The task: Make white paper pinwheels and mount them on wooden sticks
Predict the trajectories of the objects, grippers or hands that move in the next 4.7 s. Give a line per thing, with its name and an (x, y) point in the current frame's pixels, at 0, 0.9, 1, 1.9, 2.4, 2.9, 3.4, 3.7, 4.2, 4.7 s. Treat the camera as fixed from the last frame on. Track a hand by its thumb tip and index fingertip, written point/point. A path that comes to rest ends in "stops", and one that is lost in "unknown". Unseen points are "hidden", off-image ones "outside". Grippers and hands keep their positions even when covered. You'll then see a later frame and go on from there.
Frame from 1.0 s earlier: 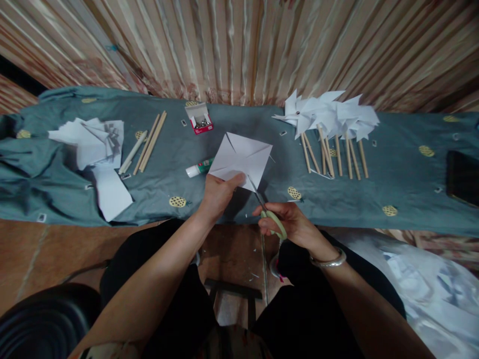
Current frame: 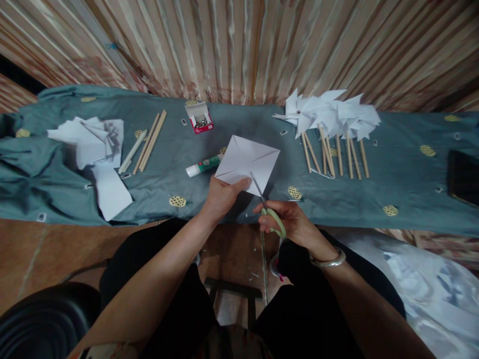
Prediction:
white square paper (pinwheel): (248, 164) (251, 166) (250, 166) (251, 166) (251, 163) (244, 156) (265, 168) stops
green-handled scissors: (265, 203) (266, 204) (265, 204) (265, 204) (267, 203) (292, 201) (303, 180) (300, 178) (307, 174) (307, 174)
green and white glue stick: (206, 165) (206, 165) (206, 165) (206, 165) (206, 165) (206, 165) (206, 165) (214, 159) (219, 158) (292, 166)
white glue stick cap: (192, 171) (192, 171) (192, 171) (192, 171) (192, 171) (192, 171) (192, 171) (197, 169) (205, 168) (234, 186)
left hand: (252, 178)/(247, 168) (255, 180)/(249, 171) (255, 181)/(249, 170) (254, 181)/(248, 172) (254, 178)/(250, 169) (253, 171)/(249, 163) (271, 179)/(265, 171) (224, 153)/(217, 139) (219, 170)/(216, 164) (246, 187)/(246, 181)
right hand: (255, 220)/(256, 217) (256, 221)/(257, 216) (255, 221)/(257, 216) (255, 221)/(257, 217) (255, 218)/(258, 215) (284, 214)/(287, 210) (305, 188)/(310, 177) (300, 187)/(304, 176) (291, 181)/(288, 174) (286, 164)/(279, 170)

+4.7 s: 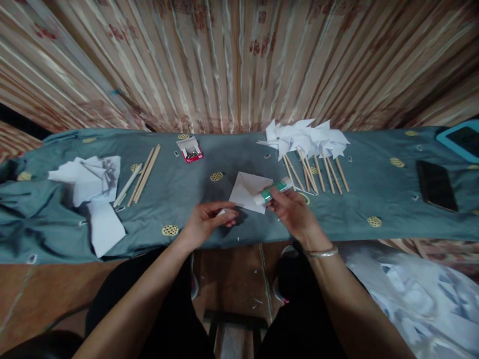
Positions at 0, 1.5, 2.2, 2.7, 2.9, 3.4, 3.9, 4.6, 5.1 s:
green and white glue stick: (274, 190) (263, 182) (257, 182) (257, 184) (256, 185) (262, 183) (260, 180) (256, 182) (281, 175)
white glue stick cap: (222, 213) (207, 190) stops
left hand: (234, 213)/(235, 206) (264, 227)/(260, 200) (263, 227)/(259, 200) (263, 227)/(259, 201) (264, 227)/(260, 201) (263, 227)/(260, 201) (263, 228)/(261, 200) (263, 227)/(260, 201) (254, 216)/(254, 189)
right hand: (267, 190)/(264, 194) (253, 190)/(255, 183) (250, 191)/(252, 182) (250, 193)/(250, 185) (250, 194)/(250, 186) (253, 193)/(253, 187) (252, 190)/(252, 183) (247, 191)/(249, 186) (283, 172)/(274, 178)

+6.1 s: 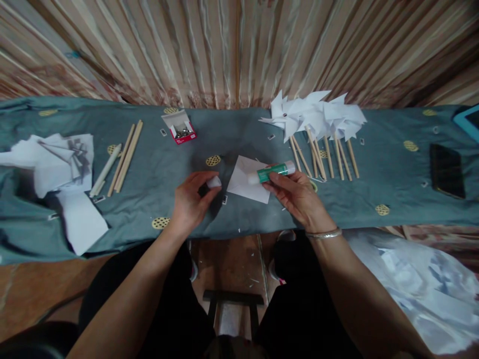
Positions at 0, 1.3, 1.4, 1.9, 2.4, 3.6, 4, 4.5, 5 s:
green and white glue stick: (274, 173) (252, 187) (247, 190) (200, 175) stops
white glue stick cap: (214, 182) (229, 194) (225, 198) (184, 185) stops
left hand: (218, 187)/(220, 176) (234, 201)/(235, 187) (234, 203)/(235, 190) (197, 184)/(195, 173) (251, 201)/(254, 196) (255, 211)/(258, 204) (254, 209)/(261, 204) stops
right hand: (270, 175)/(271, 171) (247, 191)/(251, 187) (242, 194)/(246, 191) (270, 189)/(263, 185) (275, 194)/(261, 188) (264, 200)/(262, 202) (264, 198)/(261, 202) stops

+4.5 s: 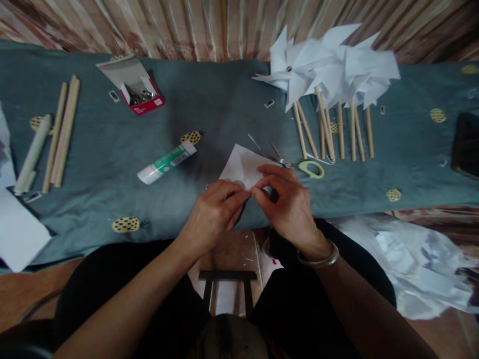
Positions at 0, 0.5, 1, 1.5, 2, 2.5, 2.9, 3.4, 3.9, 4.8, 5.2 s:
white square paper (pinwheel): (248, 175) (246, 174) (245, 175) (244, 176) (246, 176) (241, 181) (239, 186) (245, 191) (242, 188) stops
left hand: (244, 201)/(253, 195) (245, 200)/(252, 194) (245, 201)/(252, 195) (245, 201)/(252, 195) (246, 199)/(251, 196) (224, 188)/(232, 186) (245, 212)/(244, 204) (242, 215)/(241, 215) (242, 218)/(251, 207) (241, 218)/(250, 211) (241, 218)/(250, 211)
right hand: (257, 188)/(255, 192) (257, 186)/(252, 191) (257, 185)/(247, 183) (257, 189)/(242, 185) (268, 184)/(248, 172) (271, 182)/(260, 171) (269, 193)/(257, 186) (263, 208)/(254, 206) (253, 199)/(252, 202) (252, 200)/(249, 200) (251, 200)/(244, 199)

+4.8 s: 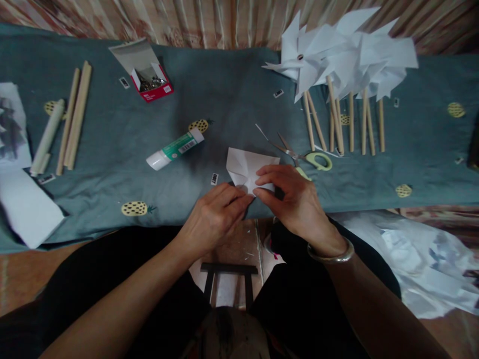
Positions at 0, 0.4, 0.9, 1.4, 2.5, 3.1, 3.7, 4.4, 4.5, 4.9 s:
left hand: (246, 206)/(255, 200) (246, 206)/(255, 200) (247, 206)/(255, 201) (248, 205)/(253, 202) (244, 199)/(242, 201) (238, 207)/(242, 202) (240, 208)/(250, 198) stops
right hand: (258, 189)/(255, 189) (257, 189)/(250, 187) (259, 192)/(242, 189) (260, 193)/(241, 177) (285, 190)/(261, 178) (262, 195)/(258, 196) (255, 186)/(250, 191) (255, 186)/(251, 188) (255, 186)/(250, 189) (253, 186)/(246, 187)

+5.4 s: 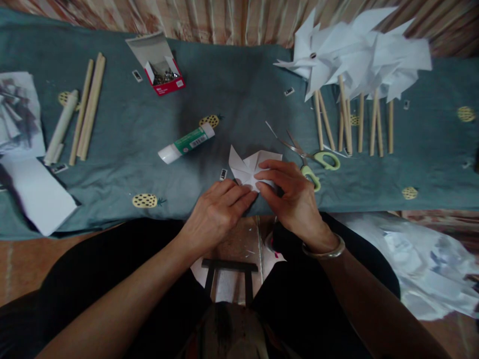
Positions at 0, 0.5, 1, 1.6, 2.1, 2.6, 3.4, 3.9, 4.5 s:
left hand: (249, 204)/(259, 196) (249, 203)/(256, 196) (253, 202)/(257, 196) (239, 185)/(242, 183) (261, 203)/(260, 197) (255, 201)/(255, 200) (255, 209)/(262, 202) (256, 211)/(269, 205) (259, 211)/(268, 204)
right hand: (262, 183)/(252, 183) (259, 189)/(245, 181) (260, 188)/(245, 180) (280, 172)/(274, 158) (284, 177)/(279, 173) (290, 185)/(278, 181) (275, 190)/(270, 191) (263, 187)/(264, 185) (270, 191)/(265, 192)

